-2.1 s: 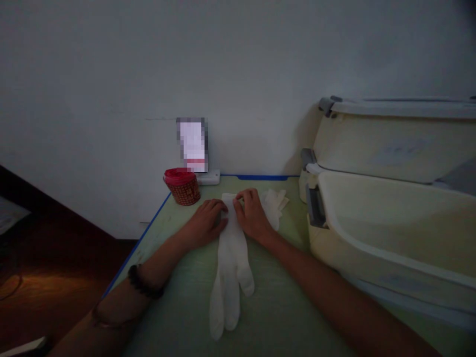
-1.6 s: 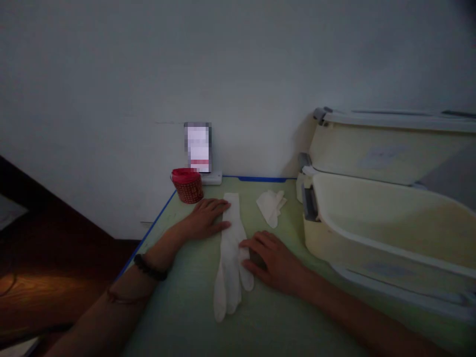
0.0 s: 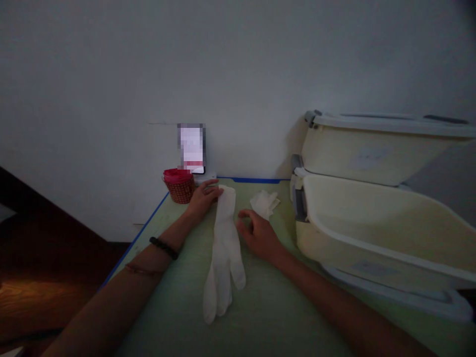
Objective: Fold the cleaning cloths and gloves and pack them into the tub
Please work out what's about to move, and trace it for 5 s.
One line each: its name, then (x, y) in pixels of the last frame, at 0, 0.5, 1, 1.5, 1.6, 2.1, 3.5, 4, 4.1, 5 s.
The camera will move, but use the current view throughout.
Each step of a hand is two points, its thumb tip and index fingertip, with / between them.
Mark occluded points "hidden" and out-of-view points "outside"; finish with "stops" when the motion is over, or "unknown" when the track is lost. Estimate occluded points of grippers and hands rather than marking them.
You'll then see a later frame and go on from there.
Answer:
left hand: (222, 190)/(218, 182) (223, 191)/(220, 181) (226, 200)/(225, 188) (227, 203)/(227, 187) (227, 203)/(227, 188) (228, 204)/(228, 188) (229, 203)/(227, 192) (224, 193)/(230, 192) (225, 194)/(231, 193) (223, 230)/(225, 222)
right hand: (237, 221)/(237, 214) (231, 203)/(230, 208) (232, 201)/(231, 207) (231, 203)/(233, 208) (231, 202)/(233, 209) (231, 203)/(232, 206) (232, 203)/(231, 199) (233, 201)/(231, 198) (233, 201)/(232, 198) (233, 225)/(231, 220)

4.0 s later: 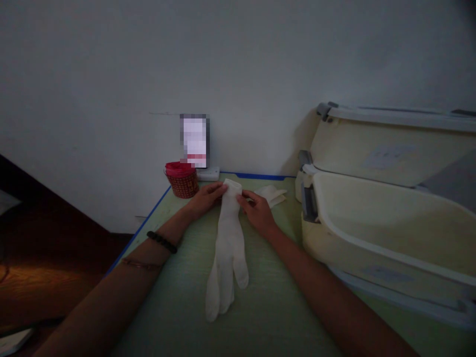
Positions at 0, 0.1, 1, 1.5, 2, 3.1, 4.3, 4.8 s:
white latex glove: (229, 243) (229, 243) (228, 252) (222, 270) (222, 271) (219, 274) (228, 260) (245, 236)
left hand: (228, 188)/(234, 188) (229, 189)/(235, 189) (226, 226)/(228, 218) (221, 234)/(224, 234) (218, 235)/(223, 235) (216, 250)/(221, 245) (232, 223)/(227, 221) (239, 234)/(239, 224)
right hand: (237, 197)/(235, 193) (238, 197)/(235, 194) (237, 223)/(235, 217) (235, 278)/(227, 276) (233, 293)/(227, 289) (236, 294)/(221, 288) (237, 247)/(234, 237) (255, 228)/(252, 223)

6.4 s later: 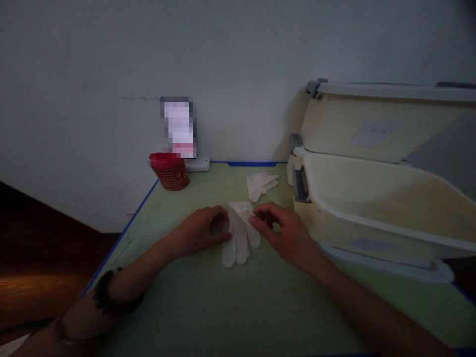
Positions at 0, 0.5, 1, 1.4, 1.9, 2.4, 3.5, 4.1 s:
left hand: (230, 235)/(225, 226) (227, 233)/(223, 232) (230, 219)/(234, 215) (229, 232)/(236, 230) (232, 223)/(239, 213) (234, 211)/(233, 207) (234, 228)/(237, 214) (242, 248)/(237, 232)
right hand: (252, 221)/(251, 220) (244, 248)/(239, 244) (243, 255)/(238, 239) (240, 260)/(233, 246) (246, 240)/(239, 237) (241, 199)/(235, 196) (251, 232)/(244, 227) (257, 223)/(248, 218)

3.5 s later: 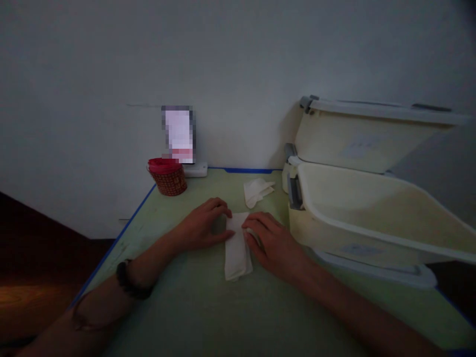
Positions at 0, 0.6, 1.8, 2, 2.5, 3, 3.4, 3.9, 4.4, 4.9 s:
white latex glove: (237, 245) (240, 245) (231, 237) (229, 239) (231, 245) (240, 229) (238, 231) (238, 230) (238, 235) (241, 237)
left hand: (232, 234)/(234, 221) (239, 255)/(235, 239) (233, 208)/(222, 206) (231, 208)/(222, 208) (233, 211)/(226, 206) (234, 232)/(236, 221) (232, 237)/(233, 218) (233, 232)/(233, 213) (238, 236)/(233, 219) (240, 242)/(236, 220)
right hand: (249, 238)/(242, 234) (255, 230)/(245, 225) (244, 239)/(244, 231) (241, 241)/(243, 233) (242, 240)/(246, 238) (252, 227)/(265, 215) (250, 235)/(253, 212) (251, 233)/(260, 195) (249, 232)/(253, 210) (250, 231)/(259, 209)

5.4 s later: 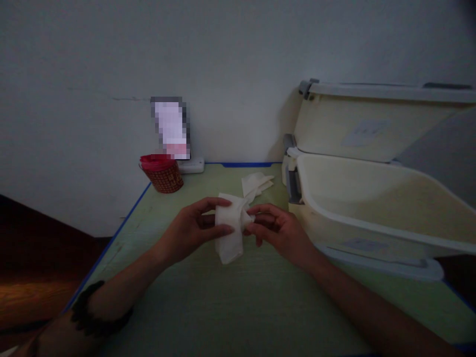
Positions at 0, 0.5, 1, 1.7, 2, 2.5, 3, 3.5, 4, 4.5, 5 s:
white latex glove: (232, 226) (231, 231) (236, 237) (235, 245) (236, 248) (235, 246) (232, 248) (321, 206) (387, 159) (319, 195) (316, 197)
left hand: (233, 231)/(229, 208) (232, 231)/(233, 216) (234, 235)/(234, 220) (229, 233)/(230, 223) (231, 252)/(234, 245) (236, 272)/(234, 246) (232, 243)/(225, 230) (330, 227)/(301, 194) (350, 170)/(335, 171) (320, 174)/(308, 176) (322, 176)/(310, 183)
right hand: (248, 228)/(246, 217) (240, 248)/(248, 228) (245, 229)/(254, 223) (247, 230)/(246, 223) (249, 244)/(245, 245) (243, 231)/(239, 223) (241, 237)/(240, 234) (332, 195)/(310, 189) (395, 145)/(374, 146) (320, 186)/(310, 189) (335, 194)/(321, 194)

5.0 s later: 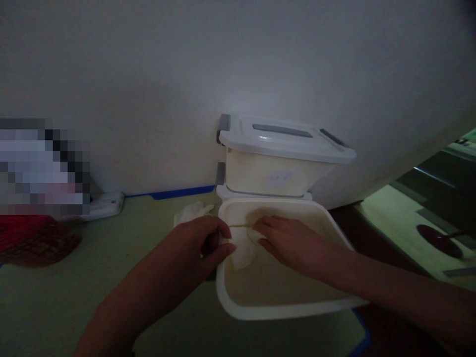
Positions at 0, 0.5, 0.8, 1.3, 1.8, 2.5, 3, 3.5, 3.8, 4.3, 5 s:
white latex glove: (190, 212) (190, 212) (190, 212) (190, 212) (194, 215) (154, 258) (171, 272) (171, 266) (151, 273) (138, 276) (160, 272)
left hand: (234, 245)/(227, 247) (232, 246)/(228, 247) (232, 247)/(226, 247) (223, 234)/(216, 241) (189, 234)/(188, 218) (110, 269)/(124, 270) (106, 258)/(114, 260) (145, 284)/(152, 272) (110, 265)/(121, 258) (106, 273)/(105, 252) (117, 263)/(123, 240)
right hand: (259, 242)/(249, 238) (252, 261)/(231, 260) (254, 260)/(224, 251) (263, 249)/(242, 243) (245, 258)/(225, 248) (137, 289)/(134, 262) (180, 245)/(174, 249) (152, 271)/(157, 258) (164, 269)/(162, 274) (139, 294)/(142, 273) (143, 284)/(153, 298)

